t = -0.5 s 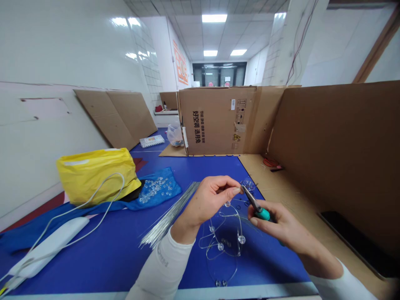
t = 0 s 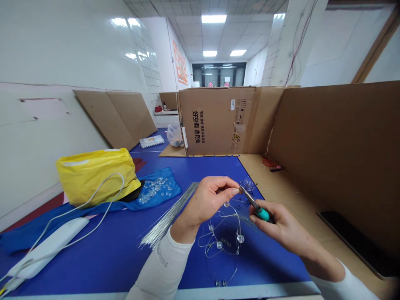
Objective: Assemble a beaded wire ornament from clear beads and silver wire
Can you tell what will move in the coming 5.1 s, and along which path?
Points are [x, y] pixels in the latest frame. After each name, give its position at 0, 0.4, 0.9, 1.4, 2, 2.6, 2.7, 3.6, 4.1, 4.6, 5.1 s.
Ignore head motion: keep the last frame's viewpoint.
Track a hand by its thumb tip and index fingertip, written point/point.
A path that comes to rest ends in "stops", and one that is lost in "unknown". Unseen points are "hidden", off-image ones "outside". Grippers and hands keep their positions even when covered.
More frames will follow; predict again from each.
right hand: [249, 216]/[254, 222] [258, 211]/[259, 215] [249, 215]/[249, 216] [251, 213]/[250, 215] [252, 209]/[257, 219] [247, 213]/[247, 216] [247, 213]/[247, 215] [249, 212]/[251, 218] [247, 213]/[251, 219] [247, 214]/[252, 220] [244, 215]/[253, 223]

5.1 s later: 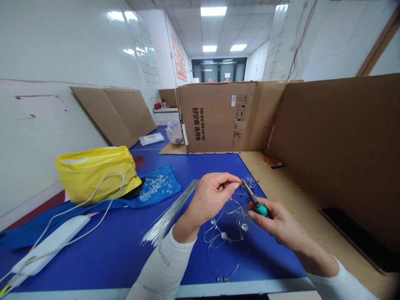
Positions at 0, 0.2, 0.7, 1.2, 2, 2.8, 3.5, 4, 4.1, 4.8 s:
green-handled needle-nose pliers: [262, 209] [262, 208] [259, 207] [259, 207] [260, 208] [261, 211] [267, 222] [268, 228] stops
left hand: [238, 183]/[243, 185] [237, 180]/[241, 183] [235, 180]/[238, 183] [237, 182]/[239, 185] [238, 182]/[239, 186] [240, 183]/[241, 187] [245, 184]/[242, 189] [247, 186]/[246, 188] [247, 185]/[244, 188] [238, 178]/[233, 182]
right hand: [246, 212]/[255, 219] [246, 211]/[252, 217] [245, 210]/[248, 215] [249, 209]/[251, 214] [250, 208]/[252, 214] [248, 211]/[253, 219] [263, 234]/[256, 233] [274, 240]/[265, 251] [274, 237]/[262, 249] [267, 236]/[251, 234]

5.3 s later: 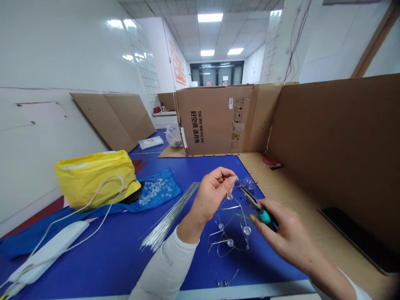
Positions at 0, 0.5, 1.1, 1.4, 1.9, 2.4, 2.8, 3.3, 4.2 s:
green-handled needle-nose pliers: [264, 216] [266, 214] [267, 214] [265, 213] [266, 214] [266, 213] [266, 214] [265, 212] [269, 190]
beaded silver wire ornament: [231, 221] [233, 222] [229, 230] [230, 229] [229, 227] [229, 227] [229, 227] [229, 226] [235, 222]
left hand: [239, 176]/[234, 180] [243, 182]/[237, 182] [246, 188]/[242, 182] [246, 187]/[238, 188] [245, 186]/[239, 187] [246, 187]/[239, 187] [246, 187]/[239, 187] [245, 187]/[238, 187] [238, 182]/[234, 185]
right hand: [252, 214]/[255, 218] [254, 212]/[256, 215] [254, 212]/[255, 215] [252, 211]/[253, 213] [254, 211]/[254, 215] [253, 211]/[254, 215] [254, 211]/[255, 216] [257, 209]/[258, 215] [275, 186]/[272, 192]

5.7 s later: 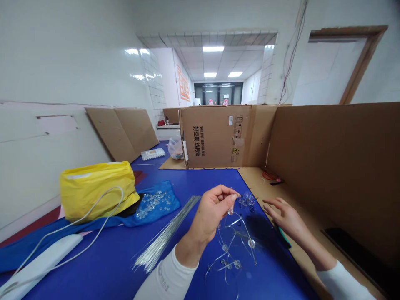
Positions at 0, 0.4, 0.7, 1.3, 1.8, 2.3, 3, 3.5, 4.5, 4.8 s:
green-handled needle-nose pliers: [280, 226] [293, 220] stops
beaded silver wire ornament: [234, 238] [229, 228] [228, 225] [228, 225] [232, 212] [231, 212] [225, 206] [228, 210] stops
left hand: [240, 194]/[237, 197] [231, 185]/[228, 188] [229, 182]/[225, 185] [231, 182]/[228, 185] [227, 183]/[230, 183] [228, 190]/[228, 190] [223, 189]/[222, 190] [227, 194]/[226, 194] [226, 196]/[229, 197] [227, 196]/[228, 197]
right hand: [264, 205]/[261, 203] [226, 192]/[226, 193] [224, 190]/[224, 189] [225, 190]/[226, 194] [238, 179]/[240, 182] [247, 178]/[249, 178] [243, 181]/[244, 180] [239, 186]/[238, 186] [242, 189]/[237, 191] [243, 188]/[237, 191]

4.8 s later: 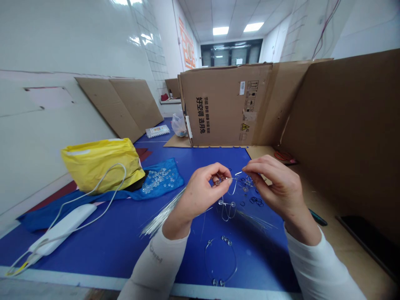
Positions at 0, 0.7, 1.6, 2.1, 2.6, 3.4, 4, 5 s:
left hand: [229, 179]/[231, 181] [236, 179]/[238, 180] [230, 172]/[235, 173] [228, 171]/[233, 173] [229, 173]/[234, 176] [232, 177]/[238, 177] [233, 176]/[236, 179] [232, 176]/[236, 180]
right hand: [250, 172]/[242, 175] [249, 171]/[242, 173] [248, 173]/[241, 174] [246, 172]/[243, 175] [246, 172]/[244, 171] [245, 173]/[242, 172] [242, 175]/[241, 171] [240, 177]/[240, 166]

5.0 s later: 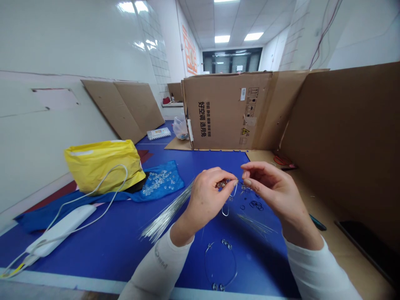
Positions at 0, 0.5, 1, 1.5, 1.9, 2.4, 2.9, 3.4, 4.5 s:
beaded silver wire ornament: [228, 193] [230, 197] [231, 197] [230, 194] [230, 192] [233, 191] [234, 188] [237, 197] [237, 202]
right hand: [242, 180]/[242, 169] [244, 180]/[242, 169] [244, 179]/[244, 171] [244, 178]/[244, 170] [245, 178]/[245, 175] [247, 173]/[248, 176] [247, 176]/[248, 178] [247, 172]/[249, 175] [255, 177]/[247, 181]

